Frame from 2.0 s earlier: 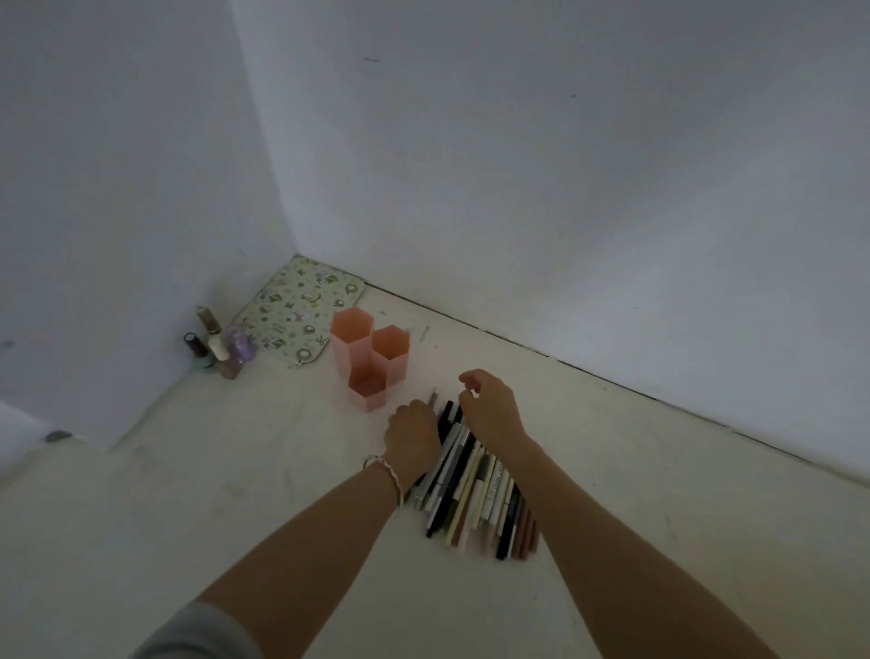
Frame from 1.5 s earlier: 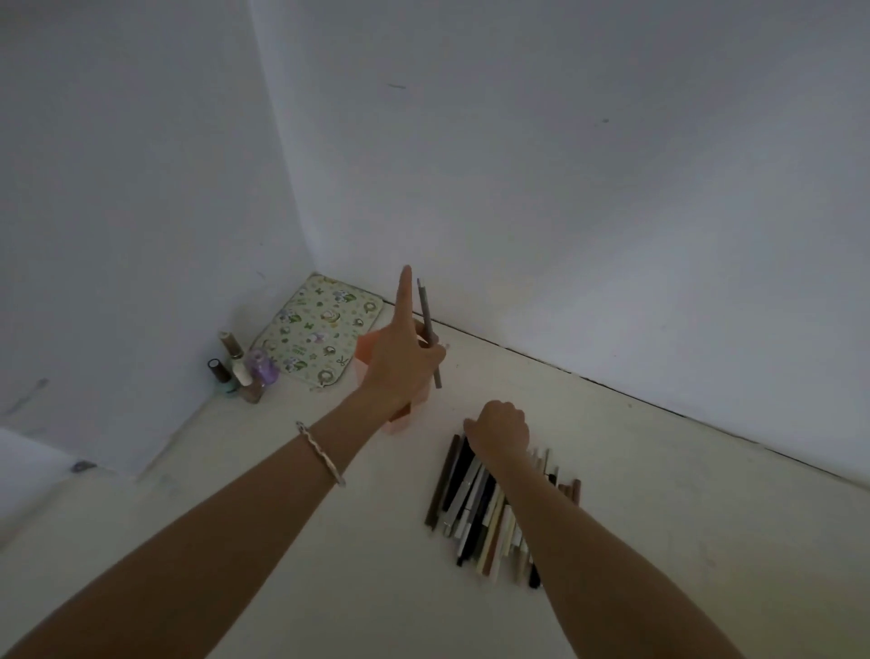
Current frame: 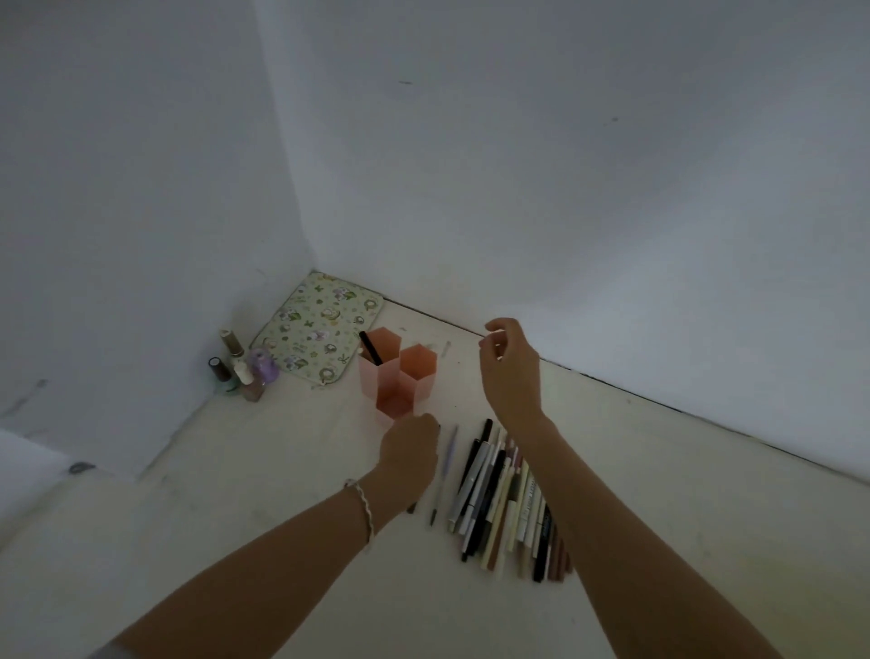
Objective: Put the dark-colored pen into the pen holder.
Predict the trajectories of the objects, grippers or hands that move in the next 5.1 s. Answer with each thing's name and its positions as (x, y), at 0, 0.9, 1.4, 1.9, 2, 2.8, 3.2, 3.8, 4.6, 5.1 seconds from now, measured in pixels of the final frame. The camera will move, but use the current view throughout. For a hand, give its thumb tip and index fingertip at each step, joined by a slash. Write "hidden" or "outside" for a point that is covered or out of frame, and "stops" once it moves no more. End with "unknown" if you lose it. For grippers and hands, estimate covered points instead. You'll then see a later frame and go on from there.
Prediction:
dark brown pen: (413, 505) (393, 324) (368, 338) hidden hidden hidden hidden hidden hidden hidden
lavender and clear pen: (444, 473) (450, 456) (461, 315) hidden hidden hidden hidden hidden hidden hidden
white pen with black cap: (476, 459) (476, 459) (476, 459) (476, 459) (476, 459) (478, 362) (448, 348) hidden hidden hidden
black pen: (466, 470) (466, 470) (466, 470) (466, 470) (466, 470) (466, 470) (455, 469) (464, 313) (396, 344) (396, 344)
left hand: (425, 439)/(424, 424) (393, 311)/(376, 269) (342, 322)/(348, 302) (417, 330)/(423, 325) (455, 380)/(461, 380) (485, 362)/(481, 348) (452, 315)/(453, 298) (367, 309)/(366, 289) (443, 400)/(448, 395) (435, 421)/(446, 412)
right hand: (491, 339)/(485, 329) (465, 402)/(464, 405) (504, 279)/(504, 274) (460, 312)/(455, 296) (498, 314)/(490, 298) (509, 404)/(507, 412) (464, 415)/(480, 426) (500, 272)/(503, 261) (494, 327)/(484, 318) (523, 384)/(512, 375)

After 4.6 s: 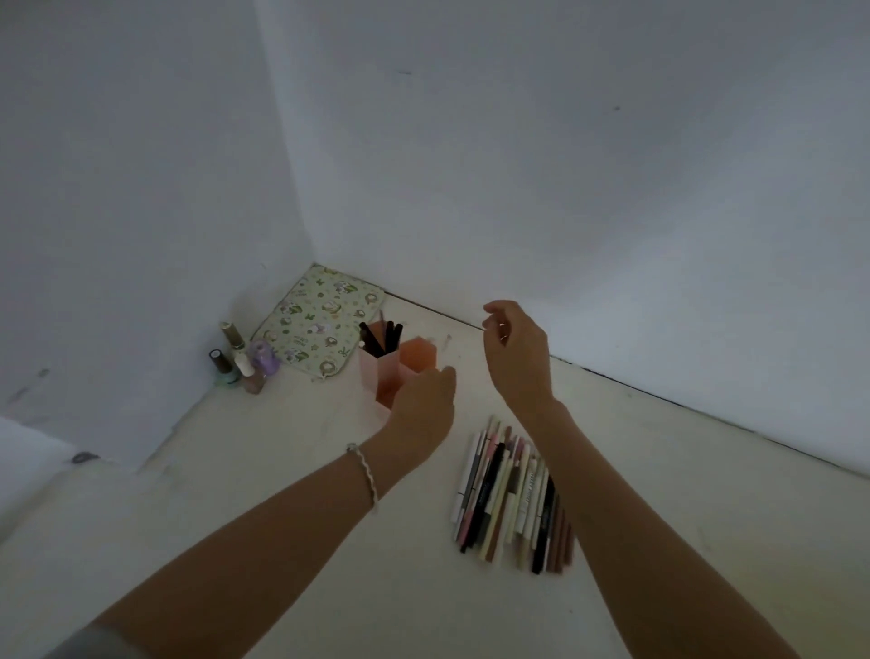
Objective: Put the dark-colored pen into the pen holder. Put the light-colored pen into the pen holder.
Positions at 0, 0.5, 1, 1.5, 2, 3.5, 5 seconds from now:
silver pen: hidden hidden (490, 326) (379, 281) (370, 346) hidden hidden
silver pen with pink ends: (476, 489) (476, 489) (479, 497) (488, 336) (400, 322) hidden hidden
slim white pen: (465, 478) (465, 478) (465, 478) (465, 478) (465, 478) (459, 332) hidden
slim silver-gray pen: hidden hidden hidden (469, 515) (469, 515) (469, 515) (444, 509)
left hand: (443, 394)/(449, 388) (436, 414)/(447, 406) (484, 330)/(493, 310) (376, 283)/(380, 267) (346, 279)/(362, 255) (456, 319)/(458, 284) (468, 438)/(456, 413)
right hand: (494, 320)/(485, 311) (524, 378)/(513, 368) (492, 435)/(504, 443) (526, 296)/(522, 295) (435, 296)/(435, 289) (494, 413)/(500, 428) (537, 346)/(525, 335)

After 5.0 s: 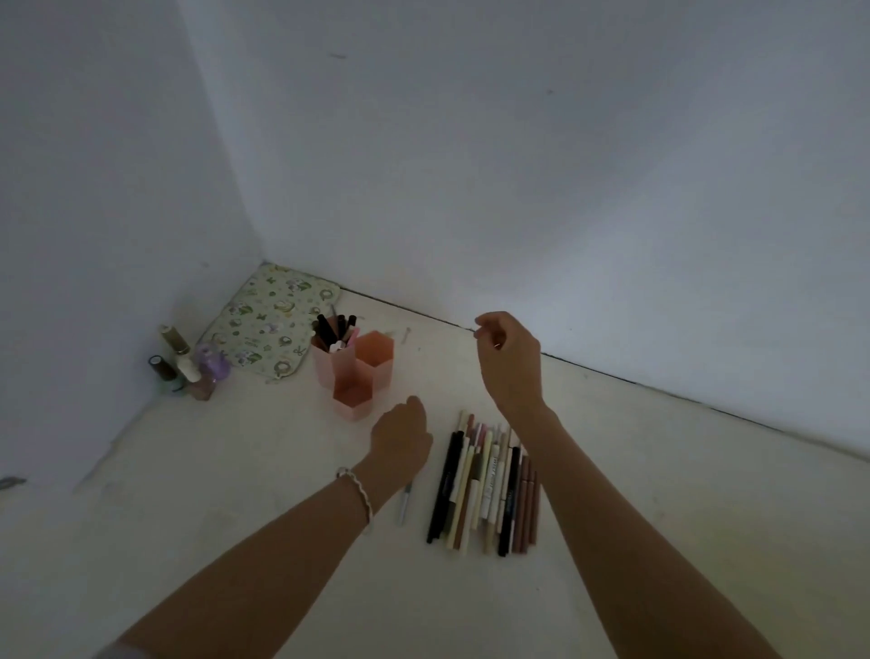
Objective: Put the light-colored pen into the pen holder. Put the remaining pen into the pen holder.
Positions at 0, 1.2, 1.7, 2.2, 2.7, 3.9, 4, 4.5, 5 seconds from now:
slim silver-gray pen: (405, 500) (317, 295) (341, 332) hidden hidden hidden hidden hidden hidden
cream pen with gold bands: (457, 455) (445, 306) (414, 300) (340, 321) hidden hidden hidden hidden hidden
thin black pencil: (440, 493) (440, 493) (440, 493) (440, 493) (403, 510) (283, 268) (284, 265) hidden hidden
long black pen: (447, 485) (447, 485) (447, 485) (447, 485) (447, 485) (424, 335) (406, 302) (310, 306) hidden
white pen with dark gray cap: hidden (420, 489) (420, 489) (420, 489) (420, 489) (420, 489) (420, 489) (420, 489) (443, 505)
left hand: (427, 428)/(414, 404) (310, 279)/(293, 237) (316, 303)/(313, 286) (287, 286)/(295, 257) (421, 439)/(415, 423) (288, 250)/(268, 211) (307, 280)/(301, 252) (278, 281)/(292, 254) (453, 443)/(447, 436)
right hand: (487, 331)/(475, 321) (489, 259)/(487, 255) (462, 255)/(461, 248) (356, 306)/(348, 296) (487, 335)/(474, 322) (463, 302)/(468, 292) (459, 275)/(464, 261) (353, 313)/(345, 304) (505, 343)/(494, 322)

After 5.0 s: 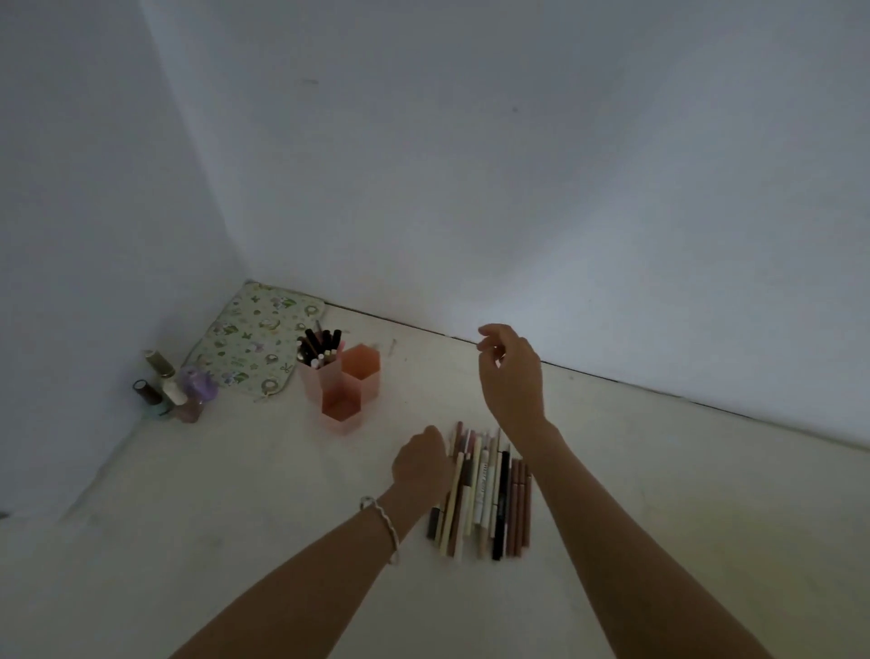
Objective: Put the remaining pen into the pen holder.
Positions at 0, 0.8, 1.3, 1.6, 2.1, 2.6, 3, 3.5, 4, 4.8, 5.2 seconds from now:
white pen with dark gray cap: (436, 514) (422, 379) (339, 300) (275, 295) hidden hidden hidden hidden hidden hidden hidden
reddish-brown pencil: (453, 469) (447, 482) (454, 355) (414, 329) (317, 320) hidden hidden hidden hidden hidden hidden
slim gold pencil: hidden hidden (436, 493) (436, 493) (436, 493) (436, 493) (431, 441) (425, 382) (412, 371) (328, 320) hidden
cream pen: hidden hidden (472, 486) (472, 486) (472, 486) (472, 486) (472, 486) (472, 486) (457, 495) (375, 292) hidden
left hand: (445, 452)/(438, 445) (417, 367)/(412, 327) (333, 288)/(316, 246) (294, 307)/(291, 278) (251, 304)/(260, 271) (429, 429)/(431, 414) (437, 453)/(436, 443) (421, 405)/(418, 366) (415, 356)/(415, 311) (269, 307)/(275, 286) (276, 300)/(286, 274)
right hand: (489, 351)/(478, 331) (464, 422)/(471, 433) (486, 297)/(486, 303) (469, 271)/(470, 264) (342, 293)/(338, 291) (472, 337)/(459, 319) (521, 373)/(508, 363) (493, 423)/(497, 432) (461, 440)/(465, 447) (412, 266)/(420, 247) (349, 323)/(341, 305)

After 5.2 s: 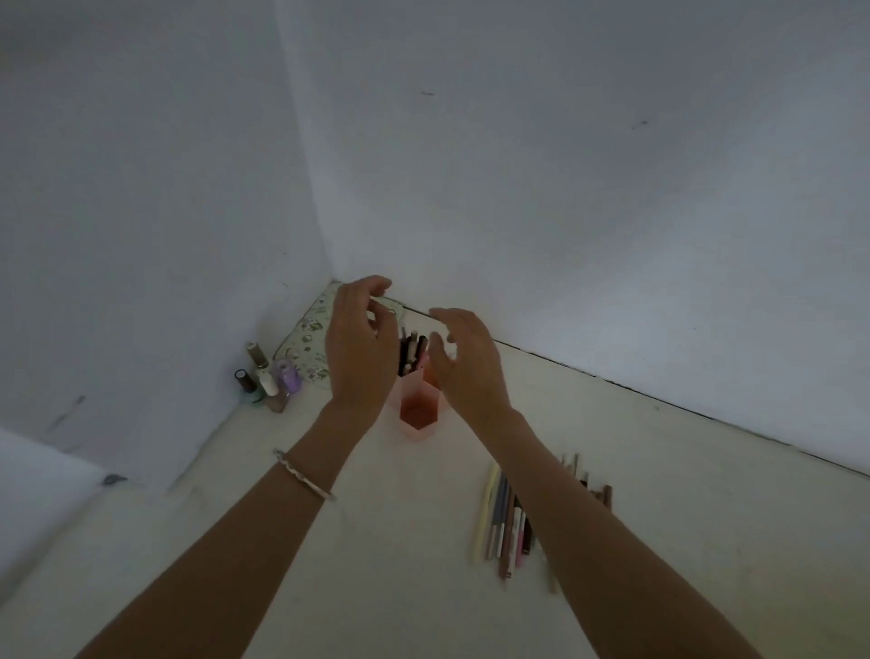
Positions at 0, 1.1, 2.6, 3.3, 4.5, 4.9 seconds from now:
pale yellow pencil: (484, 514) (509, 369) hidden hidden hidden hidden
gray pencil with silver cap: (495, 512) (495, 512) (495, 512) (507, 396) hidden hidden
rose-brown pencil: (508, 530) (508, 530) (508, 530) (510, 525) (438, 323) hidden
left hand: (374, 308)/(386, 283) (508, 376)/(510, 343) (448, 358)/(451, 352) (515, 384)/(518, 340) (346, 293)/(357, 276) (403, 313)/(414, 293)
right hand: (438, 334)/(431, 315) (525, 445)/(525, 449) (488, 338)/(487, 299) (523, 459)/(543, 471) (474, 300)/(475, 289) (467, 359)/(457, 340)

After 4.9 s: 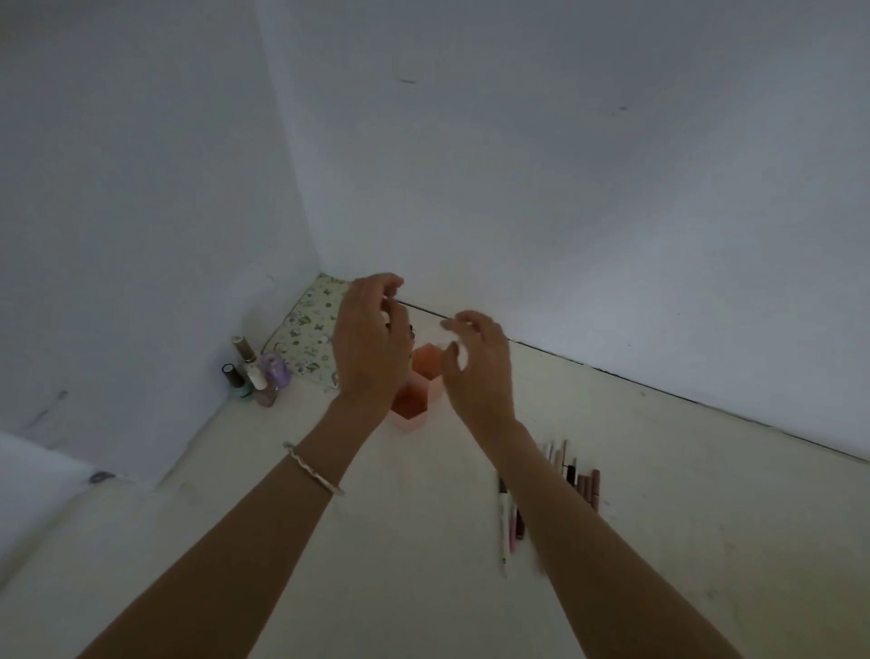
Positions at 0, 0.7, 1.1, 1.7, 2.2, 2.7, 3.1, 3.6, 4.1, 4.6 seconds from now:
white marker with black cap: (504, 520) (503, 392) (488, 337) hidden hidden hidden hidden hidden hidden hidden
pink and silver pen: (513, 529) (513, 529) (520, 480) (461, 317) (408, 335) (408, 348) hidden hidden hidden hidden
dark brown pen with metallic cap: (521, 523) (521, 523) (521, 523) (521, 523) (521, 523) (527, 520) (531, 433) (456, 318) (391, 307) hidden
white pen with printed lettering: (536, 498) (536, 498) (536, 498) (536, 498) (536, 498) (536, 498) (536, 498) (513, 441) (482, 328) (417, 305)
left hand: (389, 302)/(399, 281) (502, 396)/(500, 385) (483, 337)/(484, 322) (383, 323)/(383, 315) (350, 310)/(359, 288) (525, 460)/(515, 445) (523, 412)/(516, 367) (436, 298)/(420, 247) (390, 316)/(393, 284) (315, 299)/(333, 294)
right hand: (454, 348)/(444, 329) (545, 413)/(541, 418) (509, 415)/(519, 430) (509, 277)/(510, 268) (415, 328)/(400, 313) (588, 368)/(565, 349) (566, 426)/(563, 430) (514, 409)/(525, 425) (498, 300)/(505, 283) (436, 280)/(439, 263)

